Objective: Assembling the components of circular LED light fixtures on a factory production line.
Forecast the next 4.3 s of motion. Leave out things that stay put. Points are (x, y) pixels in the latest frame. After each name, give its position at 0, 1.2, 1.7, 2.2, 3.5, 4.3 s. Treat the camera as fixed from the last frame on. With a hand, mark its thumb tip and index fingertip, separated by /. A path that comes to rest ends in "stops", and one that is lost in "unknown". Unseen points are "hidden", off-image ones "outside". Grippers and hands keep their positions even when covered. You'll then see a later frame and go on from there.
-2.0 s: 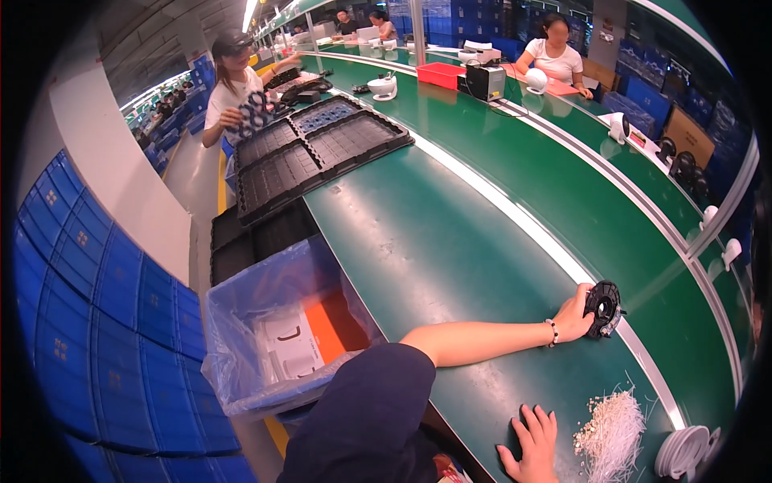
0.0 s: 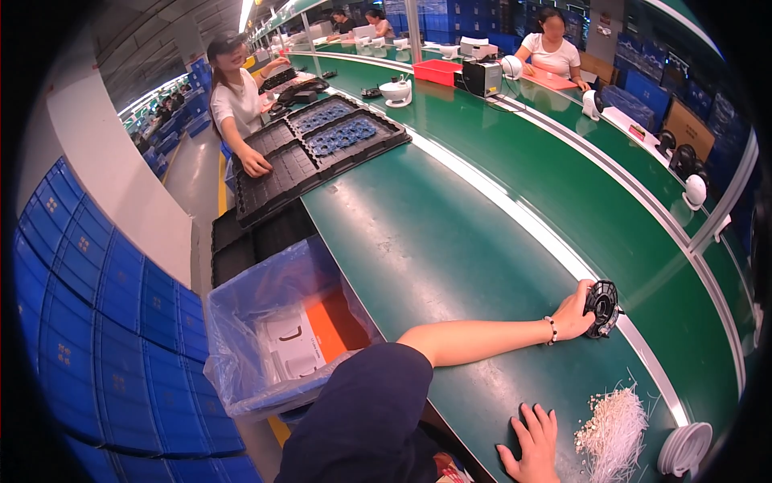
black round LED module: (601, 309) (588, 299) (586, 304) (594, 309) (580, 306) (580, 301)
white plastic housing ring: (691, 449) (691, 449) (688, 448) hidden (550, 386) (548, 398)
left hand: (586, 312)/(590, 284) (572, 298)/(584, 257) (571, 305)/(583, 265) (581, 309)/(591, 266) (563, 312)/(577, 264) (564, 305)/(574, 261)

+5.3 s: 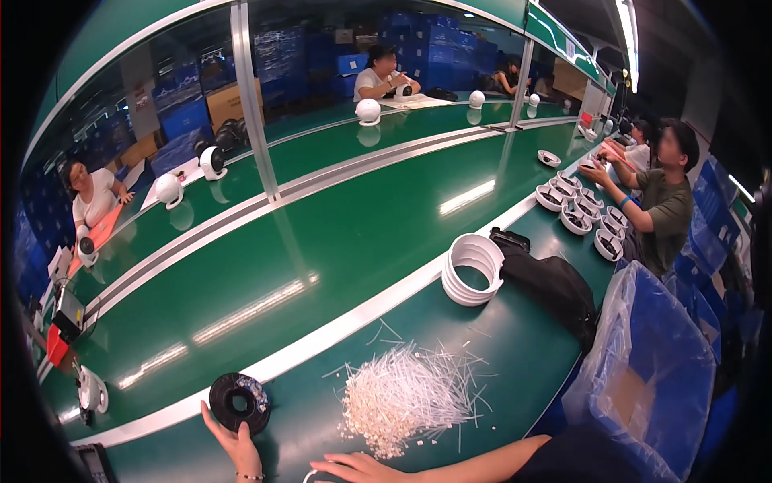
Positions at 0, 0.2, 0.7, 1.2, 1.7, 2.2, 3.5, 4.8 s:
white plastic housing ring: (323, 478) (321, 463) (321, 458) (324, 460) (326, 461) (325, 463) (323, 470) (326, 482)
right hand: outside outside/(323, 473) outside/(324, 476) outside outside outside outside outside

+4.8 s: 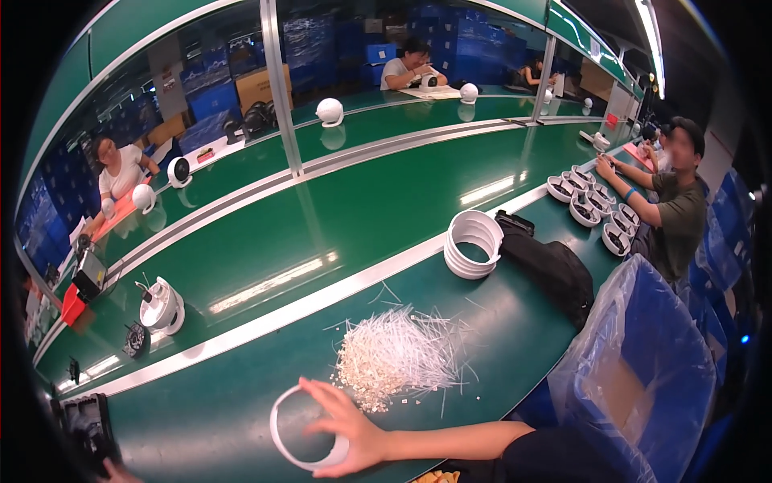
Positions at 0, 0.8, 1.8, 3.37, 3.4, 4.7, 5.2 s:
black round LED module: hidden (316, 392) (317, 392) (316, 403) (316, 405) (309, 389) (221, 331)
white plastic housing ring: (309, 427) (315, 388) (319, 393) (318, 403) (318, 405) (308, 386) (221, 327)
right hand: (316, 462)/(306, 429) (312, 424)/(323, 349) (321, 432)/(322, 351) (328, 444)/(308, 367) (331, 445)/(308, 367) (330, 414)/(316, 407) (352, 379)/(350, 348)

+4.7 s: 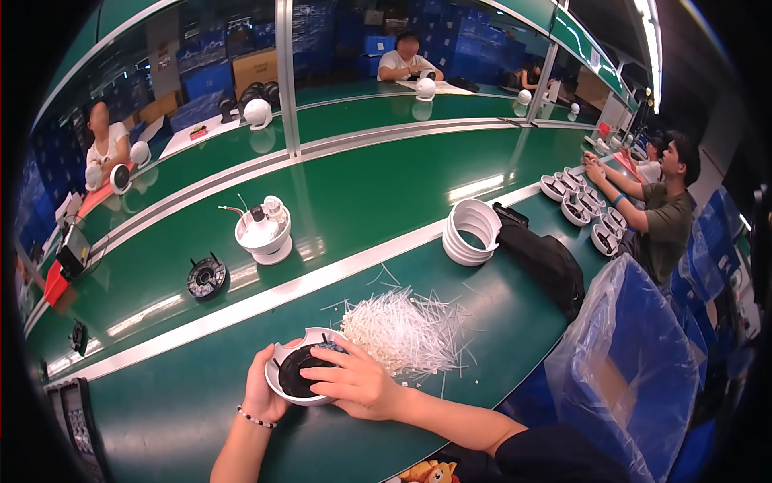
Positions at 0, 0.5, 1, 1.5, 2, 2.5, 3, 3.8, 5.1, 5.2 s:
black round LED module: (308, 369) (215, 308) (157, 300) (175, 295) stops
white plastic housing ring: (306, 367) (216, 303) (157, 299) (175, 294) stops
black round LED module: (207, 279) (207, 279) (207, 279) (252, 260) (266, 267) (241, 364) (235, 367) (239, 368) (222, 359) (234, 360)
white plastic housing ring: (475, 226) (475, 226) (481, 223) (468, 210) (330, 405) (307, 448) (304, 438) (315, 428) (295, 382) (297, 362)
left hand: (271, 345)/(304, 342) (178, 311)/(196, 296) (139, 307)/(143, 300) (246, 250)/(220, 228) (253, 256)/(235, 247) (233, 352)/(217, 332) (229, 359)/(215, 337) (224, 363)/(211, 342) (220, 369)/(194, 353) (240, 375)/(210, 356)
right hand: (330, 396)/(318, 387) (356, 357)/(359, 322) (456, 234)/(462, 232) (462, 239)/(462, 238) (342, 452)/(342, 444) (347, 471)/(335, 471) (333, 475)/(315, 465) (315, 473)/(297, 432) (304, 426)/(306, 330) (294, 408)/(319, 313)

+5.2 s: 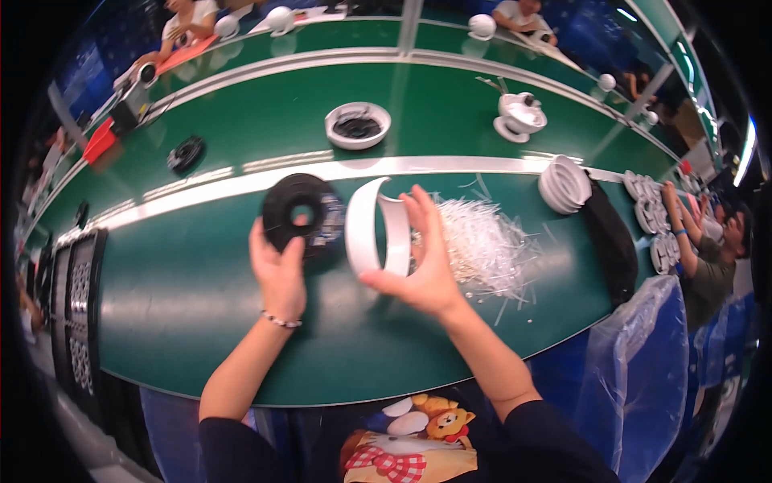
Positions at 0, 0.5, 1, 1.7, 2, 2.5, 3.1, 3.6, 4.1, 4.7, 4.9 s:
black round LED module: (302, 216) (327, 274) (327, 275) (330, 280) (344, 217) (344, 98) (365, 77) stops
white plastic housing ring: (379, 232) (352, 264) (328, 277) (328, 282) (346, 214) (346, 97) (367, 76) stops
black round LED module: (186, 155) (186, 155) (186, 155) (186, 155) (186, 155) (186, 155) (286, 107) (263, 127) (245, 192) stops
white plastic housing ring: (569, 182) (569, 182) (569, 182) (569, 182) (569, 182) (571, 175) (597, 159) (391, 306) (352, 328) (355, 330) (358, 318)
left hand: (298, 237)/(269, 211) (278, 236)/(349, 239) (302, 246)/(342, 230) (309, 264)/(346, 251) (308, 209)/(338, 205) (288, 118)/(295, 118) (277, 120)/(256, 111) (266, 149)/(257, 141) (269, 200)/(257, 188) stops
right hand: (361, 280)/(417, 191) (352, 323)/(387, 204) (331, 328)/(364, 224) (333, 331)/(355, 232) (354, 305)/(397, 213) (554, 191)/(568, 175) (593, 181)/(594, 175) (433, 339)/(421, 342) (395, 359)/(376, 357) (392, 363)/(386, 354) (407, 341)/(396, 337)

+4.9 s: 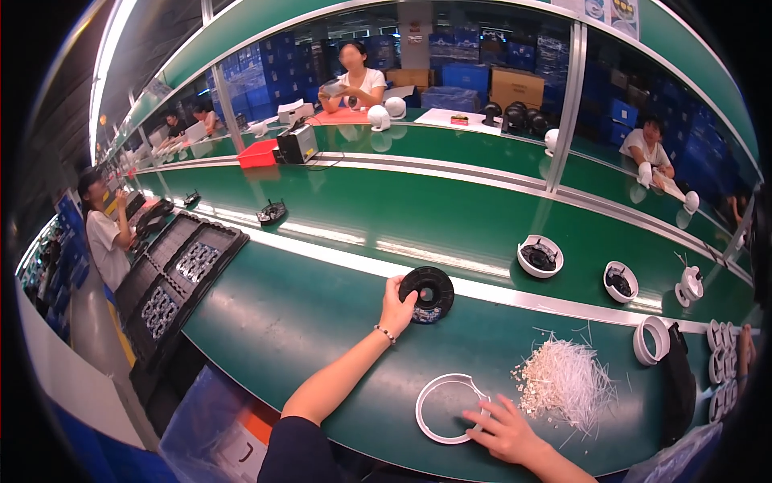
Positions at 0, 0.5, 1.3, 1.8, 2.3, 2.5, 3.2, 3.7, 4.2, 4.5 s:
black round LED module: (426, 295) (426, 294) (440, 309) (439, 311) (434, 313) (434, 312) (432, 314) (425, 308) (424, 305) (420, 300)
white plastic housing ring: (452, 408) (452, 404) (455, 397) (448, 387) (441, 388) (447, 395) (431, 391) (419, 392) (410, 388) (437, 373)
left hand: (414, 293)/(404, 278) (414, 292)/(405, 277) (431, 310)/(424, 296) (431, 312)/(426, 297) (426, 312)/(422, 297) (425, 312)/(420, 296) (422, 315)/(418, 300) (417, 312)/(410, 299) (415, 308)/(407, 294) (412, 307)/(401, 291)
right hand: (481, 437)/(475, 432) (434, 446)/(432, 421) (465, 436)/(467, 425) (440, 432)/(443, 411) (449, 431)/(448, 426) (444, 440)/(453, 432) (427, 442)/(450, 415) (418, 448)/(440, 384) (414, 437)/(446, 373) (437, 418)/(481, 365)

